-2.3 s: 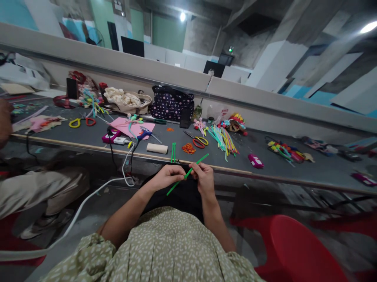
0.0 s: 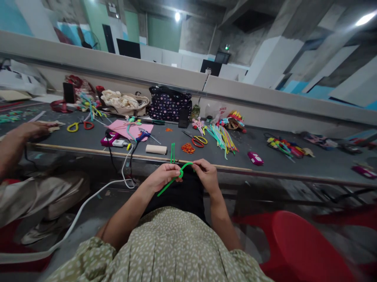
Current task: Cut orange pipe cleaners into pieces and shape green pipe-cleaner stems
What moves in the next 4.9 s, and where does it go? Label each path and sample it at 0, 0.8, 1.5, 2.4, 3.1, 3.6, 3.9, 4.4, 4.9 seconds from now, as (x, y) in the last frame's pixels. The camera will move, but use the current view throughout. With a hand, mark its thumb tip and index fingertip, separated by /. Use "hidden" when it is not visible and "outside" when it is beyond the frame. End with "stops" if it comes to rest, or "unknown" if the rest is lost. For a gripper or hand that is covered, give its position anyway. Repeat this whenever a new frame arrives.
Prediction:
green pipe cleaner: (180, 174) (183, 170) (183, 164) (175, 161) (181, 164) (179, 168) (177, 170) (178, 171) (181, 169)
left hand: (181, 174)/(180, 174) (184, 172)/(182, 172) (181, 168)/(182, 169) (173, 164)/(174, 164) (181, 166)/(179, 168) (179, 163)/(176, 168) (179, 164)/(176, 170) (177, 165)/(178, 167) (184, 171)/(184, 166)
right hand: (194, 165)/(191, 165) (188, 168)/(189, 167) (182, 173)/(181, 164) (185, 174)/(184, 175) (184, 174)/(180, 170) (180, 178)/(172, 174) (178, 180)/(170, 176) (184, 178)/(180, 175) (189, 173)/(185, 171)

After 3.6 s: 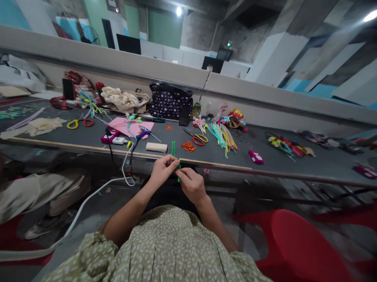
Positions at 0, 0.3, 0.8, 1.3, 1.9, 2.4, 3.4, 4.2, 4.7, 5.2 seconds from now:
green pipe cleaner: (179, 167) (177, 168) (178, 170) (182, 167) (184, 169) (186, 168) (191, 169) (197, 160) (187, 162) (188, 164)
left hand: (180, 161)/(177, 166) (180, 162)/(177, 168) (178, 164)/(179, 165) (185, 169)/(185, 164) (182, 168)/(183, 166) (187, 170)/(185, 167) (190, 171)/(190, 176) (167, 178)/(168, 179) (190, 167)/(188, 160) (190, 168)/(192, 163)
right hand: (180, 177)/(172, 172) (178, 179)/(171, 175) (184, 176)/(181, 173) (189, 172)/(186, 169) (198, 166)/(197, 166) (191, 167)/(191, 166) (197, 162)/(195, 165) (202, 154)/(201, 157) (192, 156)/(191, 160) (191, 159)/(189, 164)

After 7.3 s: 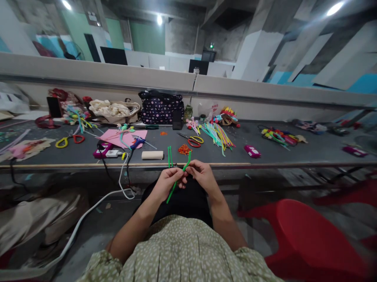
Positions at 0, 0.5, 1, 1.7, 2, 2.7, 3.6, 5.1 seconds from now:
left hand: (184, 172)/(186, 176) (185, 173)/(187, 177) (182, 170)/(184, 173) (182, 167)/(185, 172) (179, 166)/(183, 168) (177, 166)/(178, 168) (182, 168)/(182, 170) (184, 170)/(184, 171)
right hand: (187, 167)/(186, 168) (185, 166)/(186, 172) (186, 160)/(183, 166) (181, 161)/(182, 165) (184, 156)/(183, 161) (181, 163)/(179, 164) (190, 168)/(186, 164) (188, 166)/(184, 167)

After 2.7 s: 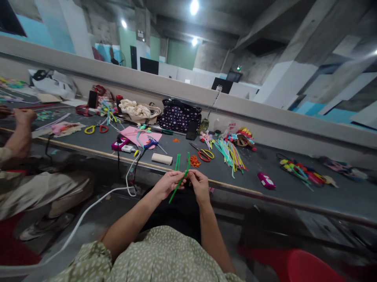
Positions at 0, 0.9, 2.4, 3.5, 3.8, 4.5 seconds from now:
green pipe cleaner: (185, 175) (188, 178) (190, 178) (189, 179) (187, 183) (184, 191)
left hand: (185, 175)/(185, 177) (190, 178)/(188, 180) (191, 180)/(190, 182) (190, 183)/(189, 185) (188, 182)/(188, 188) (186, 189)/(187, 194)
right hand: (189, 173)/(187, 173) (197, 180)/(194, 175) (195, 178)/(191, 177) (193, 180)/(191, 182) (190, 183)/(189, 185) (189, 188)/(188, 190)

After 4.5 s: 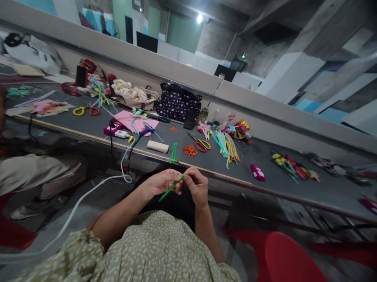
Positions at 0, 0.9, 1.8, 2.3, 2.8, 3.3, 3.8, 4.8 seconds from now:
green pipe cleaner: (180, 179) (187, 170) (185, 126) (181, 125) stops
left hand: (182, 178)/(182, 182) (187, 171)/(185, 174) (189, 121)/(188, 123) (183, 122)/(182, 123) stops
right hand: (185, 176)/(184, 179) (189, 172)/(188, 174) (197, 125)/(195, 124) (193, 130)/(194, 125) (192, 130)/(192, 125) (192, 130)/(192, 125) (191, 130)/(191, 125) (193, 129)/(193, 133)

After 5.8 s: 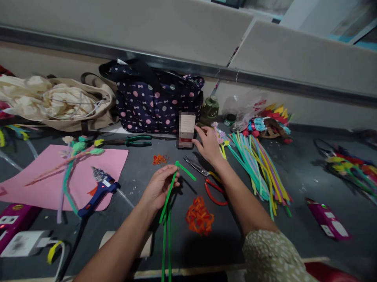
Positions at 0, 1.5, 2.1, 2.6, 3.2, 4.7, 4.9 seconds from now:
green pipe cleaner: (175, 174) (173, 174) (174, 174) (183, 179) (188, 177) (186, 191) (187, 189)
left hand: (179, 169)/(177, 169) (177, 167)/(175, 168) (178, 167)/(176, 168) (188, 174)/(185, 177) (190, 178)/(187, 182) (191, 185)/(191, 191) (190, 185)/(193, 189)
right hand: (194, 139)/(195, 127) (192, 145)/(194, 133) (196, 155)/(193, 150) (188, 175)/(187, 174) (190, 175)/(192, 179) (192, 182)/(191, 183) (193, 181)/(192, 182)

